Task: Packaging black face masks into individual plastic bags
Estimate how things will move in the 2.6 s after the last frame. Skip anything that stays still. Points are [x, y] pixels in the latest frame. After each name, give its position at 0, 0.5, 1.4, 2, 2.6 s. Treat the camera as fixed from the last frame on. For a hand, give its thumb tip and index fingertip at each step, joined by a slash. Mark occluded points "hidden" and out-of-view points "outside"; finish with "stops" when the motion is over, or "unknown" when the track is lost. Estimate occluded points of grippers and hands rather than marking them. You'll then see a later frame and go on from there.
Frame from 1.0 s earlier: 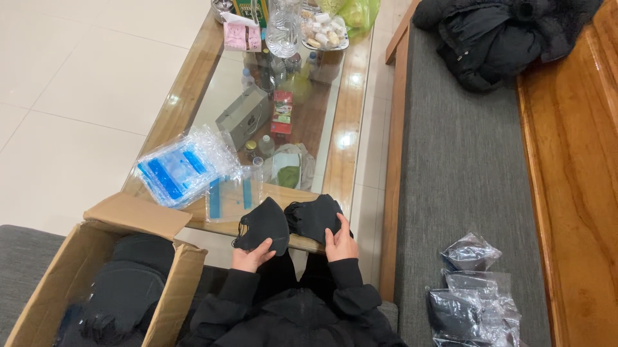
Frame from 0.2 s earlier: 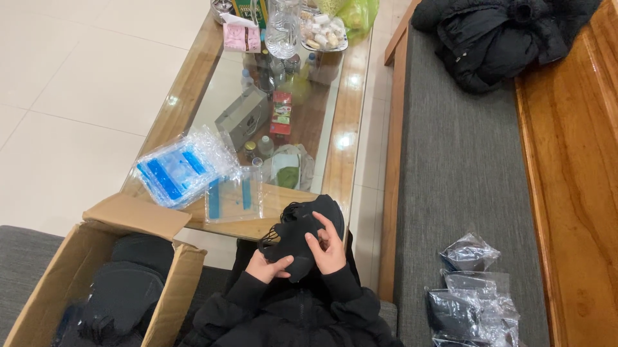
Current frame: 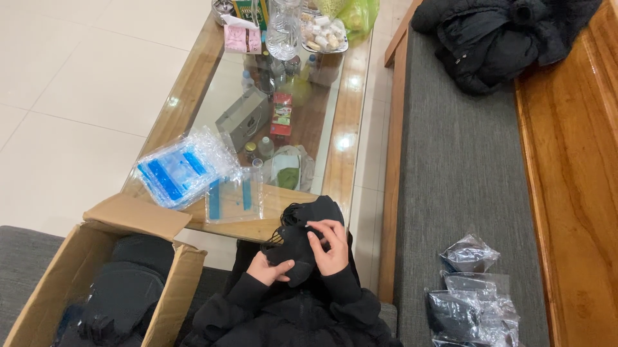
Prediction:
small stack of black face masks: [288, 253] [285, 244] [247, 226] [259, 230] [286, 258]
black face mask: [323, 211] [323, 211] [318, 217] [318, 217] [298, 246]
left hand: [294, 261]/[295, 252] [287, 251]/[287, 248] [254, 236]/[248, 238] [265, 241]/[259, 243] [293, 259]/[295, 255]
right hand: [311, 233]/[308, 224] [301, 241]/[304, 231] [328, 229]/[334, 222] [327, 231]/[335, 217] [305, 234]/[306, 219]

